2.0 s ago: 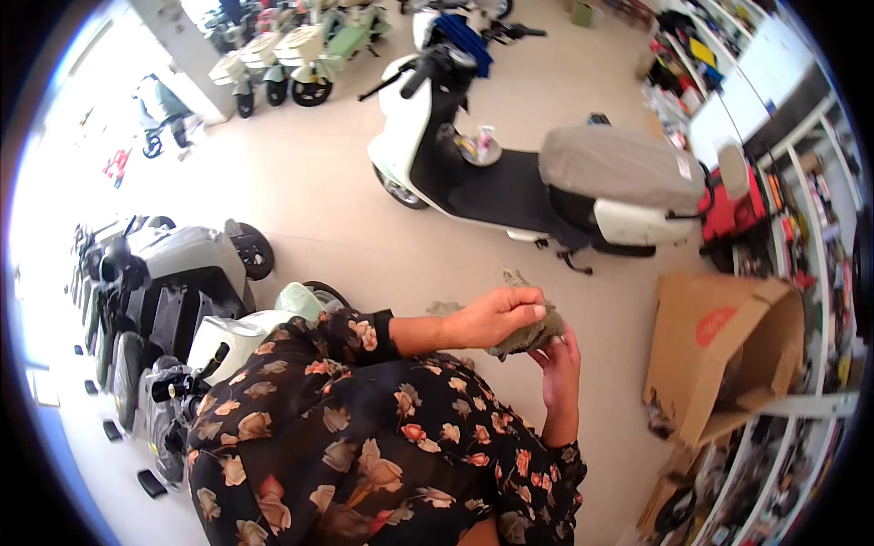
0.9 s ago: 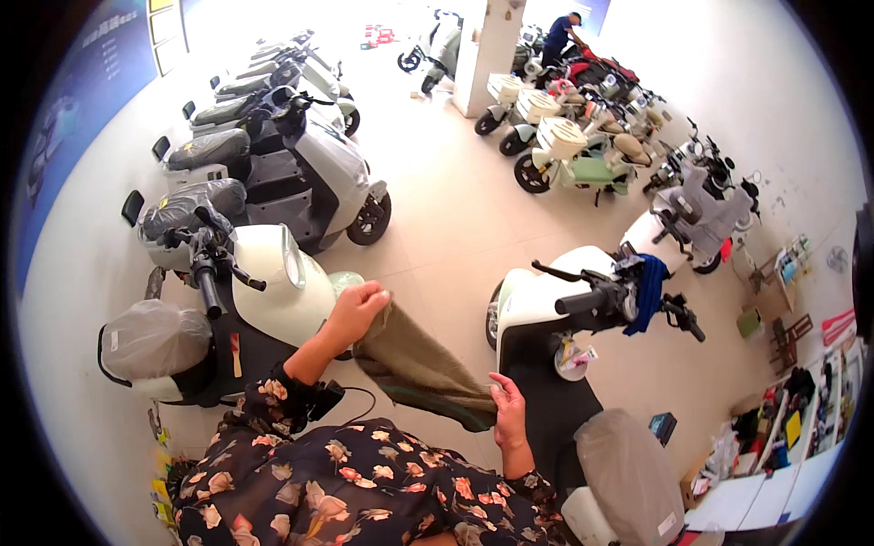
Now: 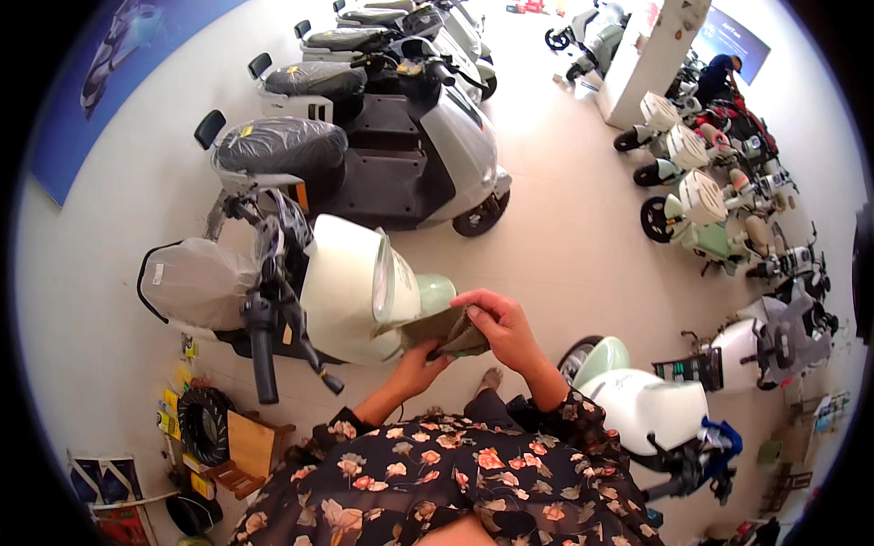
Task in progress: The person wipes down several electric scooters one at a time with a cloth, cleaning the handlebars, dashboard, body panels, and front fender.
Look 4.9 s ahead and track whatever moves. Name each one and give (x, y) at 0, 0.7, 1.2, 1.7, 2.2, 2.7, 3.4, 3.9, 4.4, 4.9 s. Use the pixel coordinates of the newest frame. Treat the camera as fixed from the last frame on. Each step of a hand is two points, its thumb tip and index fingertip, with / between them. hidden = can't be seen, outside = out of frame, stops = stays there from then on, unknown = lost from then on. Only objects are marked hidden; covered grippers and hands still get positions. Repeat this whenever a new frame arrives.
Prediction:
olive green cleaning cloth: (445, 332) (524, 220) (577, 150) (623, 130) (630, 112) (615, 96) (590, 63) (575, 43) (569, 27) (560, 23)
left hand: (456, 363)/(446, 341) (515, 219)/(510, 212) (591, 155)/(590, 153) (559, 100)/(561, 102) (560, 88)/(561, 78) (502, 133)/(498, 137) (501, 75)/(499, 76) (507, 58)/(503, 62) (499, 40)/(496, 43) (495, 37)/(493, 39)
right hand: (471, 309)/(456, 305) (566, 215)/(560, 208) (588, 148)/(568, 145) (631, 120)/(621, 117) (639, 108)/(630, 103) (624, 94)/(617, 90) (597, 61)/(590, 59) (582, 42)/(576, 39) (576, 27)/(571, 24) (566, 22)/(561, 21)

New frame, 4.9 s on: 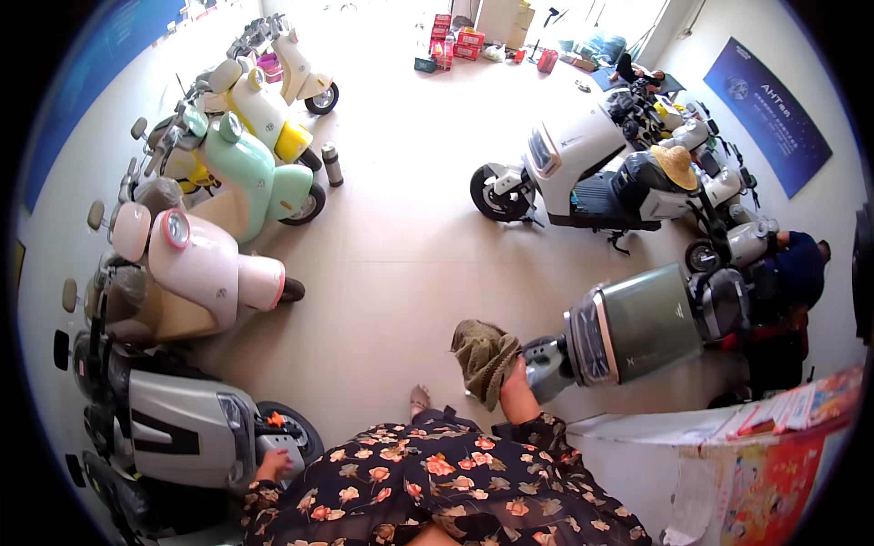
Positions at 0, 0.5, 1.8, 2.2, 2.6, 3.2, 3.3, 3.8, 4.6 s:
olive green cleaning cloth: (485, 359) (468, 230) (421, 84) (416, 63) (393, 54) (353, 32) (345, 29) (316, 16) (280, 25)
left hand: (284, 440)/(285, 431) (288, 353)/(288, 350) (312, 168)/(310, 171) (321, 104)/(319, 106) (323, 83)/(321, 85) (299, 56)/(296, 58) (290, 44)/(288, 45) (276, 12)/(273, 10) (273, 20)/(269, 19)
right hand: (513, 343)/(494, 331) (487, 217)/(470, 208) (419, 85)/(415, 80) (414, 66)/(408, 62) (394, 53)/(387, 51) (356, 27)/(348, 28) (347, 24)/(340, 25) (320, 9)/(311, 12) (278, 19)/(274, 21)

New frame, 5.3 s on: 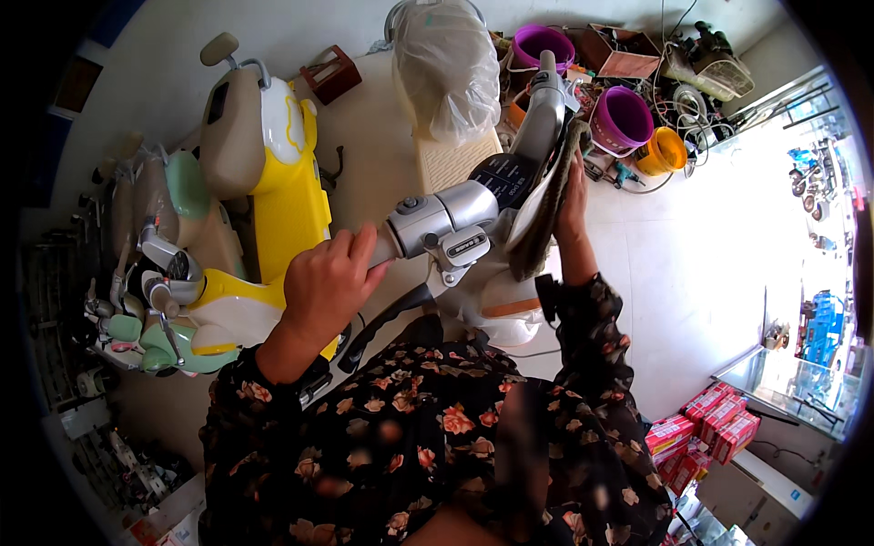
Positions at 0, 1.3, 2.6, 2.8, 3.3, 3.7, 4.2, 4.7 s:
olive green cleaning cloth: (549, 202) (536, 96) (548, 79) (554, 83) (538, 106) (494, 168) (608, 114) (548, 223)
left hand: (380, 267)/(367, 233) (394, 260)/(369, 246) (369, 291)/(351, 259) (356, 283)/(347, 265) (353, 273)/(347, 256) (363, 280)/(346, 258) (362, 284)/(347, 252) (359, 277)/(342, 252)
right hand: (575, 161)/(569, 143) (538, 110)/(530, 90) (527, 71)/(535, 71) (534, 70)/(536, 72) (536, 128)/(530, 122) (496, 195)/(487, 193) (698, 112)/(662, 69) (545, 223)/(553, 206)

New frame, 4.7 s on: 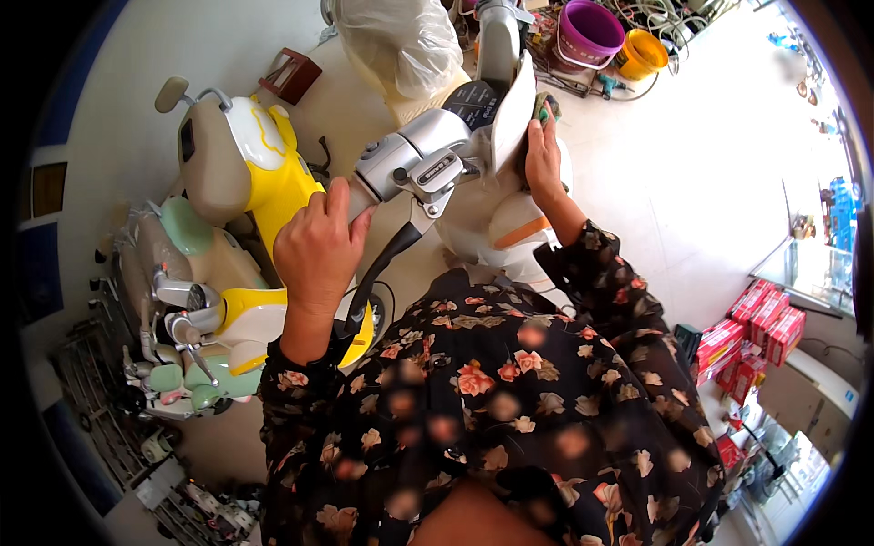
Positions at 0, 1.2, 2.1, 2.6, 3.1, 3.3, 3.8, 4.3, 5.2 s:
olive green cleaning cloth: (541, 120) (571, 149) (553, 148) (557, 171) (562, 181) (558, 193) (556, 205) (560, 196) (557, 188)
left hand: (366, 211)/(342, 188) (356, 210)/(329, 185) (357, 212)/(330, 186) (347, 211)/(318, 186) (337, 204)/(310, 179) (336, 200)/(310, 175) (326, 200)/(299, 176) (314, 201)/(285, 177) (312, 197)/(285, 176)
right hand: (537, 120)/(541, 105) (588, 128)/(572, 125) (556, 137)/(544, 136) (559, 180)/(556, 163) (560, 186)/(563, 175) (552, 196)/(554, 183) (560, 200)/(554, 194) (552, 194)/(555, 185) (524, 212)/(526, 188)

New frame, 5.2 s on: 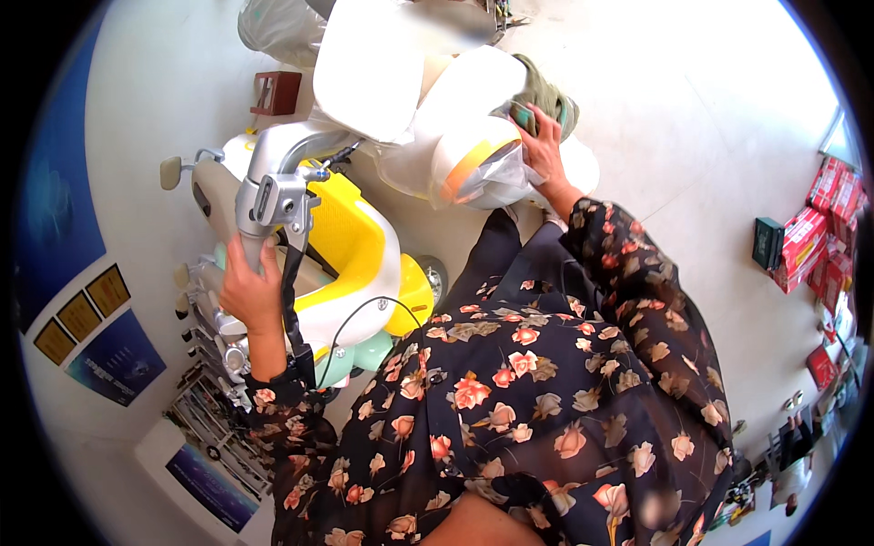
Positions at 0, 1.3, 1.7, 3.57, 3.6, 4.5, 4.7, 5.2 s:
olive green cleaning cloth: (544, 104) (450, 148) (493, 189) (389, 243) (388, 240) (332, 272) (329, 276) (349, 228)
left hand: (268, 240)/(240, 234) (300, 192)/(275, 177) (482, 237)/(461, 199) (313, 193)/(346, 177) (319, 186)/(350, 172) (325, 271)/(343, 253) (320, 272)/(339, 252) (323, 215)/(342, 203)
right hand: (517, 144)/(504, 117) (466, 151)/(466, 113) (500, 188)/(490, 154) (287, 163)/(276, 144) (286, 162)/(275, 145) (302, 148)/(288, 132) (302, 145)/(288, 129) (308, 166)/(272, 143)

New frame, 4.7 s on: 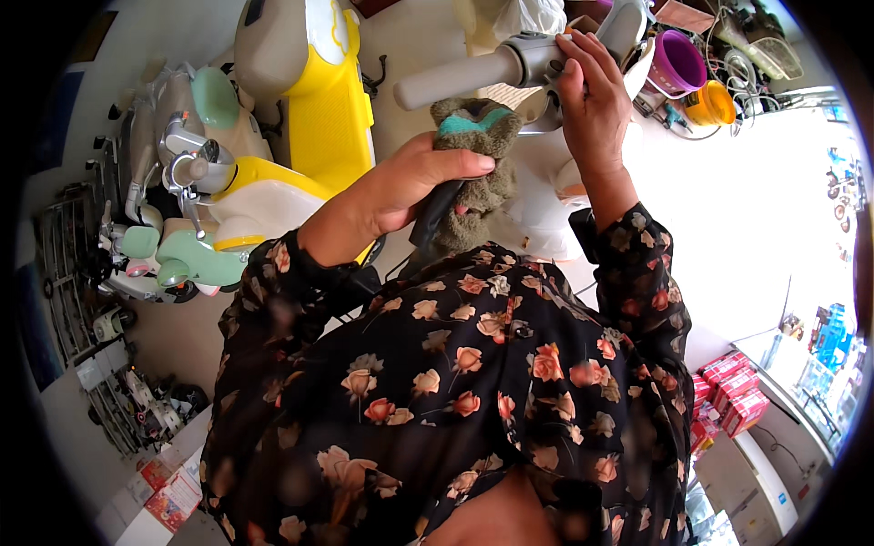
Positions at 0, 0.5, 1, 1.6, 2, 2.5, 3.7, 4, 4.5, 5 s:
olive green cleaning cloth: (472, 167) (481, 143) (396, 189) (427, 178) (478, 176) (425, 200) (357, 140) (510, 74) (475, 90) (434, 93)
left hand: (489, 156)/(494, 157) (482, 113)/(490, 119) (389, 171)/(406, 155) (456, 221)/(449, 205) (497, 134)/(501, 143) (460, 172)/(471, 176) (342, 121)/(367, 110) (489, 83)/(465, 64) (502, 71)/(503, 86) (443, 91)/(455, 81)
right hand: (565, 63)/(563, 41) (566, 81)/(582, 42) (503, 155)/(490, 141) (584, 72)/(587, 36) (571, 71)/(570, 42) (576, 73)/(572, 43) (572, 74)/(575, 47) stops

